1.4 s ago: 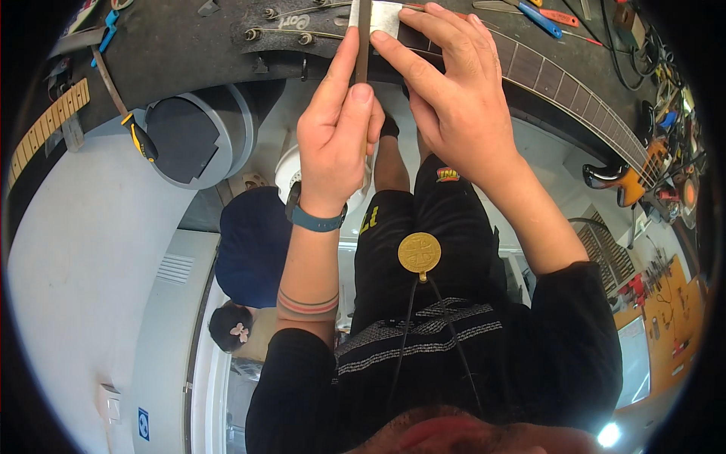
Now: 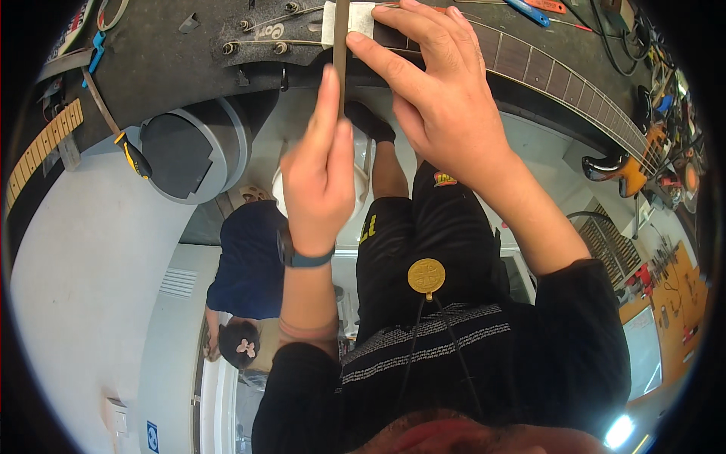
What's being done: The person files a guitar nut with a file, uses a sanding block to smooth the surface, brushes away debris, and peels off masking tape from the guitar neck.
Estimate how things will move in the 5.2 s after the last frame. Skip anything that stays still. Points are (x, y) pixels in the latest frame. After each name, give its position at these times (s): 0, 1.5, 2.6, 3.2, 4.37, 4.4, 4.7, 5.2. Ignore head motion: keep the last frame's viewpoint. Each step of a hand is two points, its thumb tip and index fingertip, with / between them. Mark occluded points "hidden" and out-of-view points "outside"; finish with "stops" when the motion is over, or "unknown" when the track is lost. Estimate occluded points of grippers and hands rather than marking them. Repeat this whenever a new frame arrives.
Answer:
long metal file with wooden handle: (340, 62) (339, 49) (340, 69) (343, 40) (339, 19) (341, 32) (330, 99) (344, 51)
left hand: (339, 126)/(324, 72) (340, 125)/(324, 72) (338, 145)/(325, 90) (342, 111)/(328, 57) (335, 111)/(321, 53) (337, 109)/(323, 50) (334, 185)/(317, 138) (342, 129)/(328, 74)
right hand: (407, 84)/(364, 39) (404, 78)/(357, 37) (412, 76)/(362, 31) (407, 69)/(361, 26) (405, 66)/(354, 25) (406, 64)/(355, 23) (414, 65)/(348, 27) (409, 67)/(359, 24)

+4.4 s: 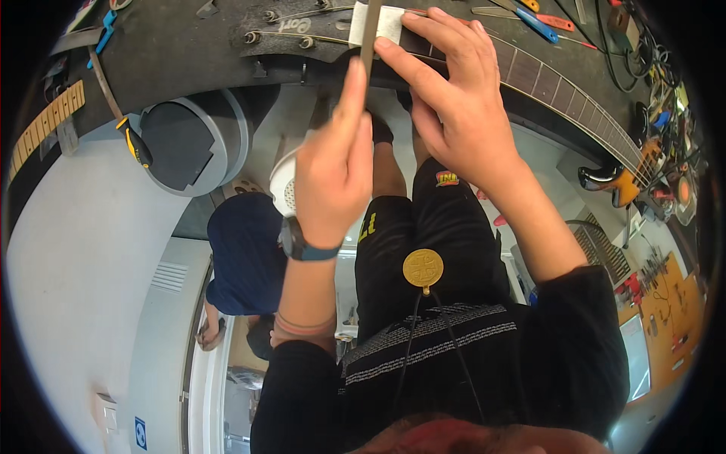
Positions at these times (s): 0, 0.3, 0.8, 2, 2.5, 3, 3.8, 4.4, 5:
long metal file with wooden handle: (368, 50) (347, 112) (367, 68) (319, 81) (378, 95) (382, 54) (378, 51) (366, 110) (374, 85)
left hand: (357, 124)/(350, 66) (347, 195)/(333, 149) (361, 143)/(350, 89) (340, 146)/(306, 107) (371, 178)/(377, 134) (383, 129)/(378, 78) (379, 129)/(379, 74) (354, 184)/(363, 143) (360, 168)/(369, 125)
right hand: (427, 87)/(386, 45) (433, 88)/(380, 48) (429, 90)/(389, 45) (455, 68)/(395, 32) (448, 92)/(404, 45) (447, 89)/(398, 39) (445, 92)/(399, 44) (447, 90)/(401, 45) (446, 94)/(399, 50)

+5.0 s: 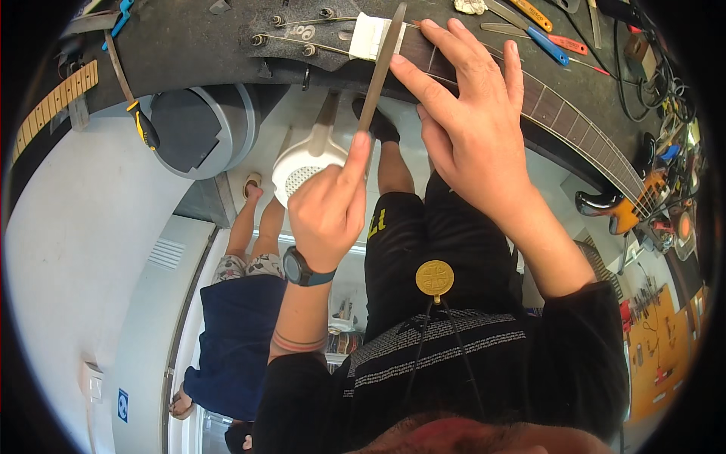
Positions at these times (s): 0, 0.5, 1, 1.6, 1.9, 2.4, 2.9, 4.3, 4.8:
long metal file with wooden handle: (373, 93) (359, 50) (373, 77) (367, 113) (356, 64) (367, 100) (372, 90) (393, 103) (392, 97)
left hand: (354, 172)/(363, 133) (371, 120)/(357, 66) (366, 142)/(369, 97) (351, 180)/(358, 145) (361, 110)/(350, 61) (352, 167)/(356, 133) (355, 153)/(362, 117) (360, 176)/(378, 138) (366, 170)/(382, 127)

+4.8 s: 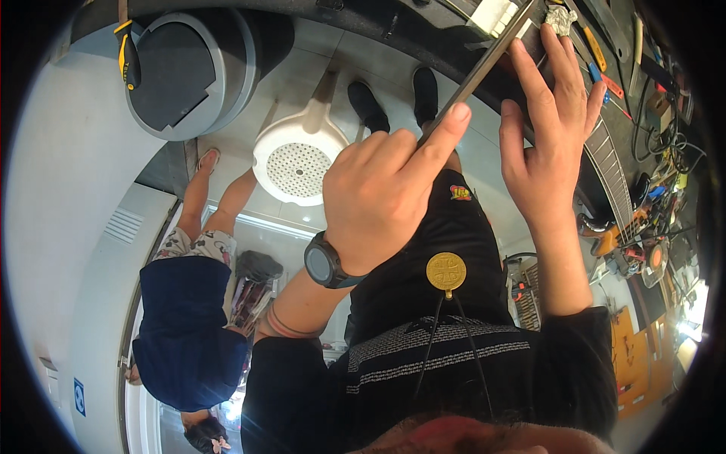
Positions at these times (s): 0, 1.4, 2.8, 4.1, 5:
long metal file with wooden handle: (473, 82) (450, 63) (417, 76) (449, 63) (433, 94)
left hand: (410, 154)/(462, 110) (414, 121)/(429, 96) (389, 168)/(400, 133) (421, 167)/(429, 127) (393, 188)/(415, 142)
right hand: (519, 104)/(503, 44) (517, 100)/(499, 48) (502, 108)/(493, 36) (514, 105)/(506, 28) (518, 102)/(505, 27)

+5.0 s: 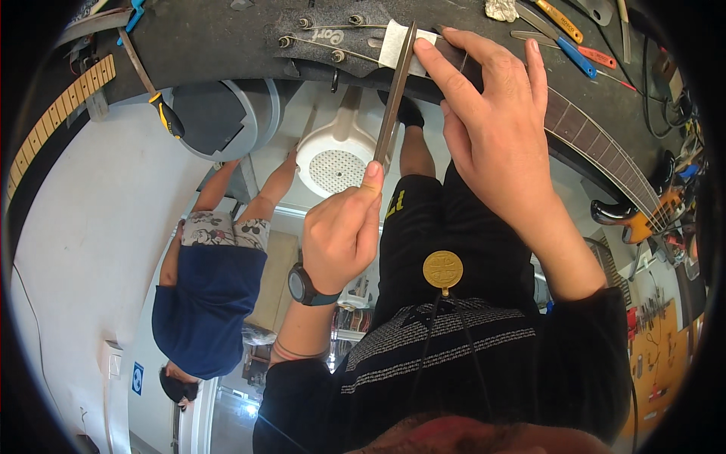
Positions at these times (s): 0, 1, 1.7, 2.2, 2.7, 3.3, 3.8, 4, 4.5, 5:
long metal file with wooden handle: (390, 116) (379, 106) (399, 62) (377, 97) (390, 98) (396, 68) (403, 56) (395, 55) (378, 57) (387, 55)
left hand: (371, 195)/(375, 161) (365, 185)/(366, 146) (381, 134)/(389, 100) (359, 181)/(364, 142) (375, 181)/(379, 141) (393, 132)/(382, 106) (396, 111)/(393, 100) (392, 109)/(392, 92) (386, 108)/(387, 91) (388, 102)/(388, 88)
right hand: (469, 104)/(422, 45) (463, 90)/(422, 39) (460, 95)/(414, 40) (461, 94)/(420, 42) (460, 93)/(414, 38) (421, 74)/(425, 29) (420, 74)/(427, 29) (418, 74)/(424, 29) (425, 73)/(439, 35) (416, 75)/(422, 30)

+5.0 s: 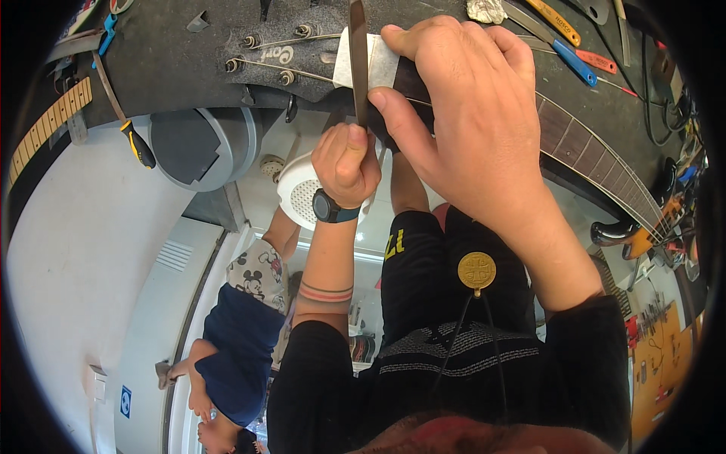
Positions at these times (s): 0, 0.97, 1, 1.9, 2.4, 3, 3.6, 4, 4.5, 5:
long metal file with wooden handle: (360, 73) (358, 88) (361, 88) (355, 80) (375, 110) (370, 103) (364, 104) (414, 131) (429, 140) (433, 138)
left hand: (365, 127)/(359, 111) (366, 144)/(343, 131) (367, 144)/(344, 129) (366, 152)/(343, 131) (324, 155)/(327, 135) (314, 161)/(323, 133) (305, 162)/(310, 132) (398, 233)/(388, 180) (451, 239)/(424, 186) (460, 227)/(433, 180)
right hand: (386, 93)/(390, 36) (402, 86)/(412, 40) (404, 85)/(413, 40) (398, 89)/(409, 35) (439, 88)/(438, 54) (453, 40)/(452, 37) (445, 44)/(444, 35) (443, 7)/(429, 3) (384, 10)/(381, 10) (385, 2)/(379, 7)

